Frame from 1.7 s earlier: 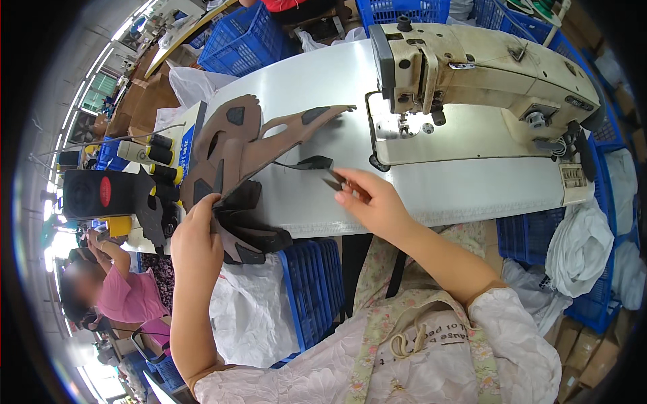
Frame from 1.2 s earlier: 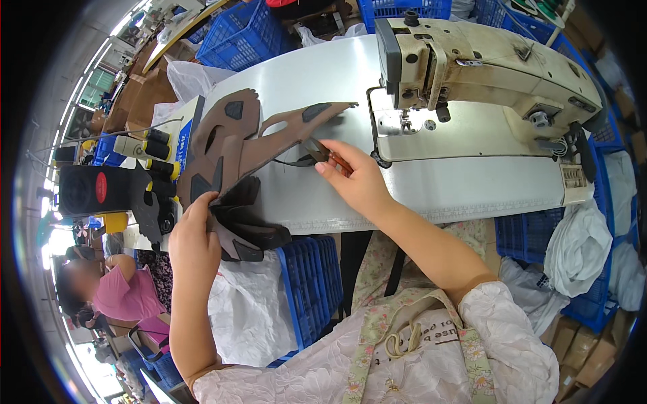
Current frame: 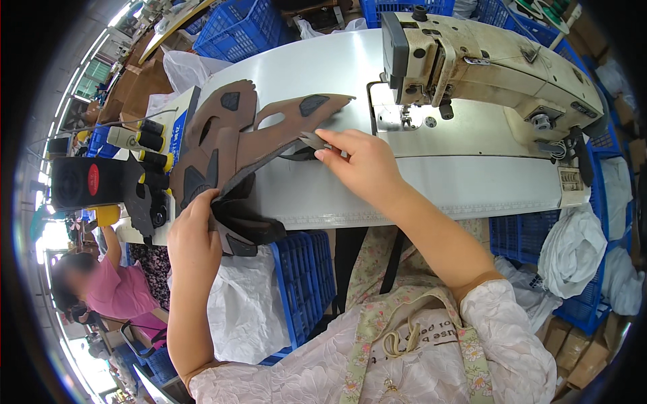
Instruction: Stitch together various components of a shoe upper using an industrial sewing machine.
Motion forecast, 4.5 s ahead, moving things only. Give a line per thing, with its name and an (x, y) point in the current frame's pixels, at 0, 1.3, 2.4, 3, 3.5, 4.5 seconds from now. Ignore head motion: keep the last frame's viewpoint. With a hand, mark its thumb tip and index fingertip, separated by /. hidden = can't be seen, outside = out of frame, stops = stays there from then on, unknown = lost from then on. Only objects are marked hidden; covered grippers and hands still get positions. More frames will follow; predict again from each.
brown shoe upper with black panels: (222, 154) (224, 144) (144, 215) (197, 397) (177, 335) (191, 129)
orange thread snips: (326, 146) (202, 279) (273, 298) (312, 282) (350, 255) (569, 187)
left hand: (203, 232)/(213, 194) (214, 141)/(224, 123) (104, 180)/(109, 162) (218, 401)/(210, 401) (187, 336)/(178, 337) (181, 125)/(177, 106)
right hand: (322, 155)/(322, 133) (227, 279)/(211, 266) (303, 281)/(285, 254) (335, 265)/(318, 244) (359, 259)/(349, 235) (563, 189)/(562, 177)

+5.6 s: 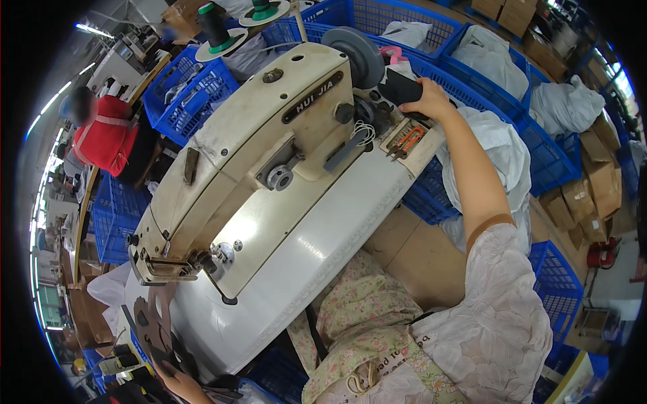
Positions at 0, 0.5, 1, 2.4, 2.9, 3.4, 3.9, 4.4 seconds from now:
brown shoe upper with black panels: (154, 338) (185, 336) (232, 329) (286, 300) (276, 301) stops
black shoe patch: (399, 88) (424, 118) (326, 299) (342, 250) (250, 266) (249, 265) stops
left hand: (161, 360)/(150, 357) (200, 374)/(173, 339) (256, 298)/(230, 278) (253, 304)/(247, 278) (253, 302)/(245, 271) (253, 300)/(246, 269) (248, 291)/(241, 263) (245, 291)/(241, 262)
right hand: (400, 110)/(419, 82) (448, 149)/(413, 107) (366, 332)/(322, 275) (367, 287)/(353, 229) (279, 279)/(257, 252) (277, 279)/(257, 255) (273, 274)/(253, 250) (274, 271)/(252, 248)

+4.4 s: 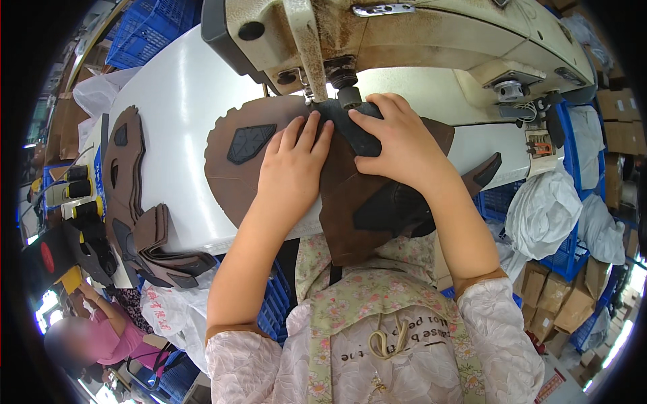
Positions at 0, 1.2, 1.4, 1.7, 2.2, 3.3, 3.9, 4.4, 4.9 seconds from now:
brown shoe upper with black panels: (342, 188) (342, 188) (342, 187) (341, 187) (338, 181) (309, 162) (290, 148) (286, 141) (283, 141)
black shoe patch: (349, 125) (343, 121) (341, 121) (340, 120) (338, 112) (337, 112) (329, 115) stops
left hand: (307, 159)/(329, 120) (309, 157)/(331, 121) (306, 158)/(329, 121) (295, 163)/(318, 126) (293, 149)/(313, 120) (268, 118)/(292, 103) (261, 96)/(288, 88) (254, 107)/(267, 91) (182, 248)/(142, 223)
right hand: (365, 157)/(356, 114) (358, 144)/(358, 116) (358, 146)/(356, 119) (358, 148)/(354, 124) (356, 142)/(351, 117) (343, 145)/(336, 118) (327, 148)/(325, 119) stops

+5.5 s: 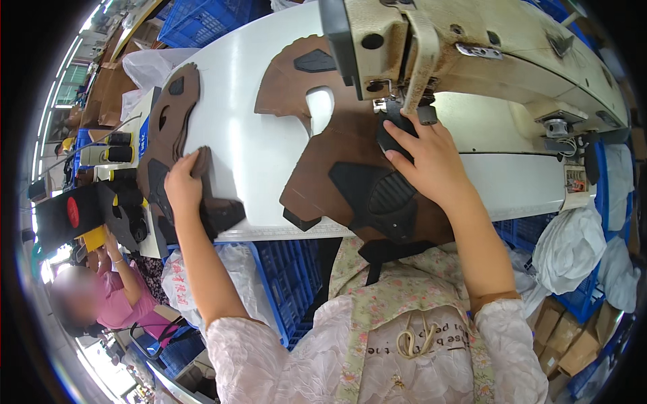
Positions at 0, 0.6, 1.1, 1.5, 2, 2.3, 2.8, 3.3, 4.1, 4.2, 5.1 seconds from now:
brown shoe upper with black panels: (347, 144) (358, 154) (367, 157) (372, 157) (383, 152) (382, 149) (383, 143) (386, 142) (376, 137) (367, 136) (368, 142)
stack of brown shoe uppers: (165, 172) (167, 151) stops
black shoe patch: (392, 125) (389, 127) (392, 126) (391, 119) (397, 115) (396, 114) (397, 110) (399, 109) (396, 106) (397, 108) (422, 104)
left hand: (190, 171)/(195, 151) (346, 147)/(347, 118) (351, 147)/(348, 122) (359, 142)/(352, 119) (366, 131)/(352, 109) (363, 123)/(351, 102) (365, 119)/(352, 97) (368, 119)/(354, 97) (358, 117)/(353, 95) (354, 114)/(353, 95) (355, 146)/(359, 132)
right hand: (393, 155)/(391, 126) (386, 157)/(386, 137) (385, 161)/(387, 135) (394, 151)/(393, 129) (398, 137)/(394, 118) (399, 129)/(405, 122) (401, 121)/(394, 103) (405, 123)/(405, 109) (400, 135)/(405, 119) (395, 142)/(401, 122) (383, 160)/(397, 132)

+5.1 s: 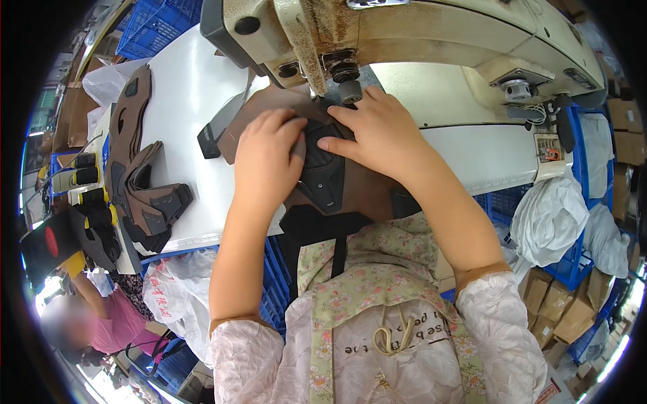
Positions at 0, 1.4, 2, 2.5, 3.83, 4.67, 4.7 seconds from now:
brown shoe upper with black panels: (309, 131) (297, 124) (296, 109) (293, 106) (283, 109) (269, 110) (269, 110)
black shoe patch: (364, 83) (365, 77) (365, 72) (366, 71) (373, 80) (372, 72) (372, 71)
right hand: (326, 148)/(340, 117) (332, 143)/(342, 105) (326, 125)/(336, 99) (329, 123)/(337, 96) (332, 144)/(347, 108) (357, 110)/(334, 102) (357, 110)/(335, 102)

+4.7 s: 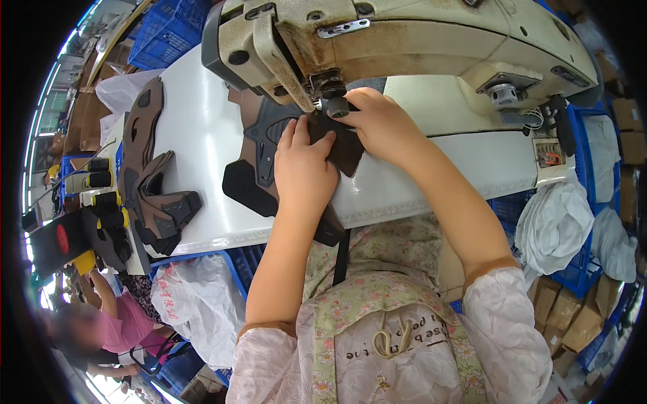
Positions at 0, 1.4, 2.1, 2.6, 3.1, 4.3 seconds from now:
black shoe patch: (369, 85) (372, 87) (370, 84) (371, 79) (371, 79) (359, 96)
left hand: (318, 158)/(330, 131) (315, 159)/(331, 133) (319, 148)/(331, 128) (314, 138)/(328, 116) (316, 133)/(327, 115) (310, 139)/(323, 116)
right hand: (356, 122)/(335, 115) (363, 124)/(338, 114) (362, 116)/(331, 107) (358, 110)/(339, 100) (355, 108)/(340, 100) (597, 113)/(593, 105)

